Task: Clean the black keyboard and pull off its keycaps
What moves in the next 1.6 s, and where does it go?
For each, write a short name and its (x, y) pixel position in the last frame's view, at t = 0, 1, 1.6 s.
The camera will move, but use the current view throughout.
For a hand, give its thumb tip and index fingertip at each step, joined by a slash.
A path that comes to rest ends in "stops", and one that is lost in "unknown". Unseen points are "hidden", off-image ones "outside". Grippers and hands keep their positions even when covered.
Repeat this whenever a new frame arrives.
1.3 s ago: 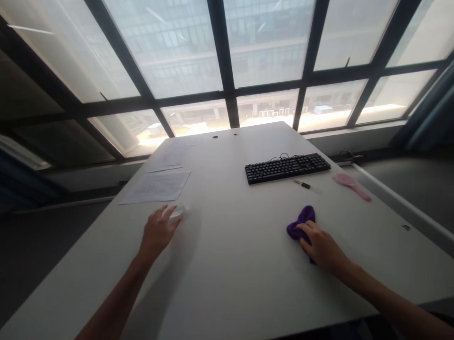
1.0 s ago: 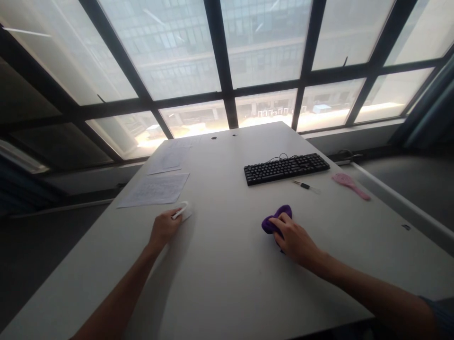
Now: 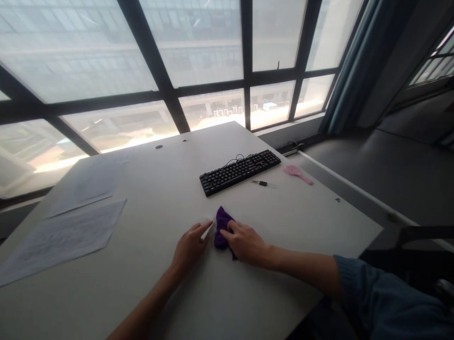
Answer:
purple cloth: (224, 230) (248, 206) (268, 181)
white tissue: (208, 230) (224, 227) (249, 202)
left hand: (205, 234)/(212, 220) (241, 238)/(239, 216) (239, 206)/(237, 192)
right hand: (230, 238)/(221, 233) (246, 228)/(240, 222) (267, 191)/(262, 185)

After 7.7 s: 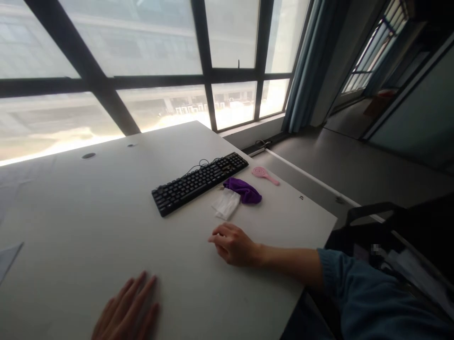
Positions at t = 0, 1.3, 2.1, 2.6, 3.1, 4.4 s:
purple cloth: (243, 191) (232, 203) (246, 195) (241, 195) (314, 186) outside
white tissue: (226, 204) (229, 217) (227, 217) (209, 231) (213, 232) hidden
left hand: (149, 309)/(153, 278) (228, 223)/(235, 215) (238, 229)/(240, 219) (213, 248)/(218, 233) (217, 248)/(224, 232) outside/(20, 329)
right hand: (218, 246)/(208, 244) (236, 207)/(232, 202) (245, 187)/(244, 179) (237, 199)/(232, 195) (308, 181)/(309, 175) (241, 156)/(242, 156)

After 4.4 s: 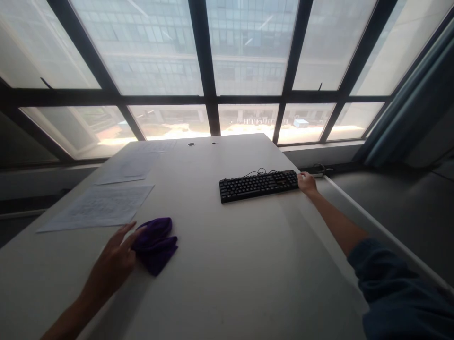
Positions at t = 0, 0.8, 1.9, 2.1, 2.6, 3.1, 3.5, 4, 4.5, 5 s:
purple cloth: (155, 244) (126, 258) stops
white tissue: hidden (109, 256) (109, 256) (114, 253) (115, 225) (227, 219) (249, 210) (257, 194) (199, 201) (184, 222)
black keyboard: (260, 185) (247, 193) (219, 219) (219, 219) (219, 219) (219, 219) (219, 219) (231, 213) (236, 210) (236, 210)
left hand: (138, 245)/(144, 229) (211, 203)/(211, 198) (116, 252)/(123, 243) (111, 253)/(112, 251) (110, 237)/(106, 236) (195, 237)/(195, 225) (163, 230)/(160, 222) (191, 237)/(177, 218) (194, 242)/(181, 222) (191, 244)/(182, 223)

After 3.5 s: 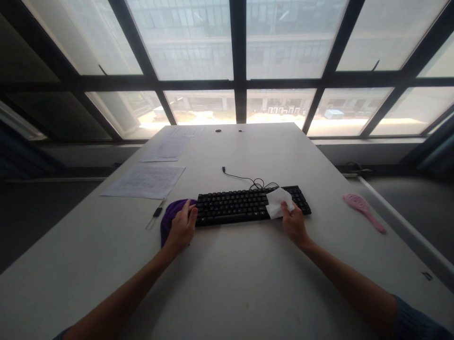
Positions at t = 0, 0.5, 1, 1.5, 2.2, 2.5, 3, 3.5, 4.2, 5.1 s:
white tissue: (279, 202) (291, 187) (229, 187) (214, 204) (212, 192) (213, 203) (216, 204) (243, 193) (239, 194) (239, 203)
black keyboard: (252, 205) (261, 203) (262, 199) stops
left hand: (195, 209)/(191, 200) (219, 219)/(207, 199) (220, 224)/(209, 203) (217, 225)/(210, 204) (216, 224)/(210, 203) (218, 223)/(209, 204) (219, 224)/(210, 203) (216, 223)/(212, 206) stops
right hand: (283, 201)/(278, 204) (292, 185)/(290, 193) (239, 192)/(232, 188) (210, 219)/(210, 203) (206, 199)/(213, 187) (208, 221)/(211, 202) (212, 224)/(215, 201) (236, 204)/(247, 189) (232, 204)/(243, 190) (231, 221)/(238, 200)

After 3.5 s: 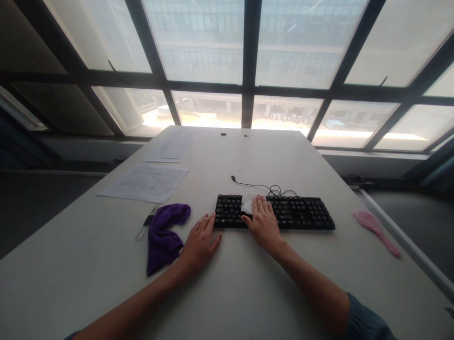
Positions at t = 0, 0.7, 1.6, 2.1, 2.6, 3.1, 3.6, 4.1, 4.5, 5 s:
white tissue: (250, 204) (247, 205) (246, 214) (253, 213) (245, 220) (251, 216) (275, 212) stops
right hand: (241, 215)/(254, 199) (237, 214)/(249, 199) (235, 233)/(244, 210) (244, 226)/(253, 207) (240, 233)/(243, 213) (242, 232)/(248, 210) (262, 226)/(273, 208) (267, 222)/(276, 208) (270, 221)/(278, 210) (271, 220)/(278, 209)

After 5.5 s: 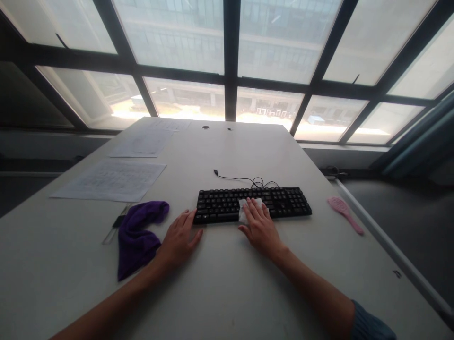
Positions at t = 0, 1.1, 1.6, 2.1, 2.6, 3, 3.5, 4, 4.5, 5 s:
white tissue: (249, 210) (258, 208) (256, 211) (232, 215) (214, 224) (218, 210) (233, 198) (228, 194) (233, 192) (233, 198)
left hand: (200, 229)/(198, 210) (205, 233)/(209, 216) (208, 235)/(197, 206) (208, 236)/(201, 208) (209, 240)/(215, 222) (207, 237)/(213, 218) stops
right hand: (240, 225)/(243, 204) (255, 211)/(253, 199) (255, 214)/(254, 203) (232, 209)/(228, 207) (217, 226)/(216, 222) (220, 210)/(220, 213) (231, 193)/(232, 199) (229, 192)/(228, 193) (234, 190)/(235, 193) (232, 196)/(233, 196)

